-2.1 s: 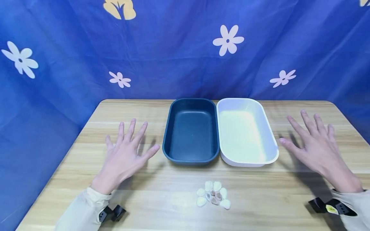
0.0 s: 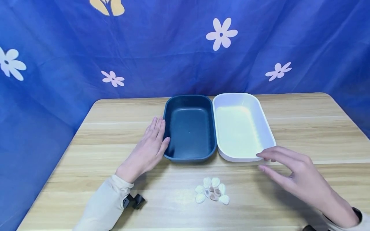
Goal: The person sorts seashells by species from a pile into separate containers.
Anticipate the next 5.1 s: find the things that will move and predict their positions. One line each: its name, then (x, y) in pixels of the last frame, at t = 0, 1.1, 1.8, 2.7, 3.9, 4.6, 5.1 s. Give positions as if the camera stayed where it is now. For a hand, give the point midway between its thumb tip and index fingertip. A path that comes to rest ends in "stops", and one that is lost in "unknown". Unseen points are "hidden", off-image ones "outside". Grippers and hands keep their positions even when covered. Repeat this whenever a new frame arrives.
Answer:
white ribbed seashell: (224, 200) (224, 200) (224, 202) (224, 199) (202, 170) (192, 140) (190, 134)
right hand: (251, 164) (216, 201) (215, 206) (217, 202) (195, 173) (183, 143) (181, 134)

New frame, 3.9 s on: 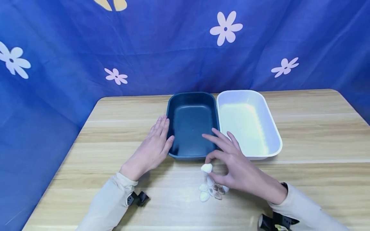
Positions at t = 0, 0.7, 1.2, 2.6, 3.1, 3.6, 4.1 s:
white ribbed seashell: (206, 168) (195, 137) (193, 131) (194, 135) stops
right hand: (199, 171) (187, 141) (184, 132) (195, 149) (206, 175) (216, 187) (217, 191)

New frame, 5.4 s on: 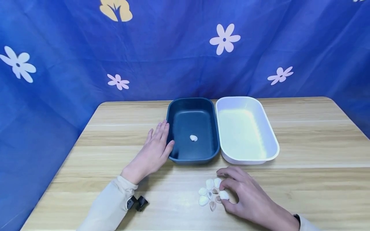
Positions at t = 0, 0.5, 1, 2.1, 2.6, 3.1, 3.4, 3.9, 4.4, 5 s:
white ribbed seashell: (224, 195) (204, 169) (196, 146) (186, 145) stops
white ribbed seashell: (217, 183) (217, 183) (217, 183) (217, 183) (217, 183) (217, 183) (218, 184) (218, 190) (219, 191) (222, 194)
right hand: (214, 197) (193, 171) (186, 147) (174, 139) (199, 163) (210, 188) (208, 187) (208, 193) (207, 195) (210, 198)

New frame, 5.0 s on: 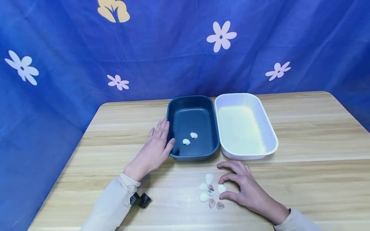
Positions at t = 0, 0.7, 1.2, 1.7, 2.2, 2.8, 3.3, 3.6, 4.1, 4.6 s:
white ribbed seashell: (222, 189) (217, 184) (208, 156) (200, 145) (196, 139) (193, 138) (193, 138) (193, 137) (194, 141) (194, 141)
right hand: (210, 194) (205, 189) (196, 160) (188, 148) (184, 141) (181, 141) (181, 141) (181, 141) (184, 132) (189, 143)

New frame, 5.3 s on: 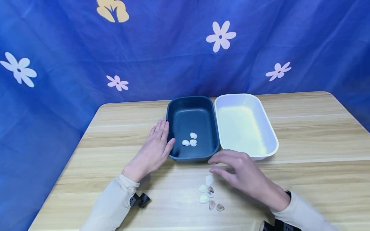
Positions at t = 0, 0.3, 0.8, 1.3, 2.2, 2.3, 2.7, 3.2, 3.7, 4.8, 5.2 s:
white ribbed seashell: (209, 180) (209, 180) (208, 182) (208, 182) (208, 189) (208, 189) (207, 190) (204, 191) (199, 157) (202, 132) (201, 127)
right hand: (201, 168) (202, 177) (201, 182) (199, 183) (197, 191) (197, 191) (195, 193) (192, 193) (188, 158) (190, 133) (190, 128)

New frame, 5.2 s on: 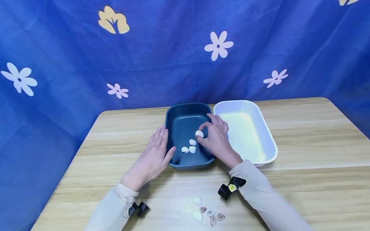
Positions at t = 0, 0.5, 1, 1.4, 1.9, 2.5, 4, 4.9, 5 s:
white ribbed seashell: (199, 134) (199, 142) stops
right hand: (189, 134) (190, 133) (188, 132) (193, 137) (191, 168) (190, 199) (190, 203) stops

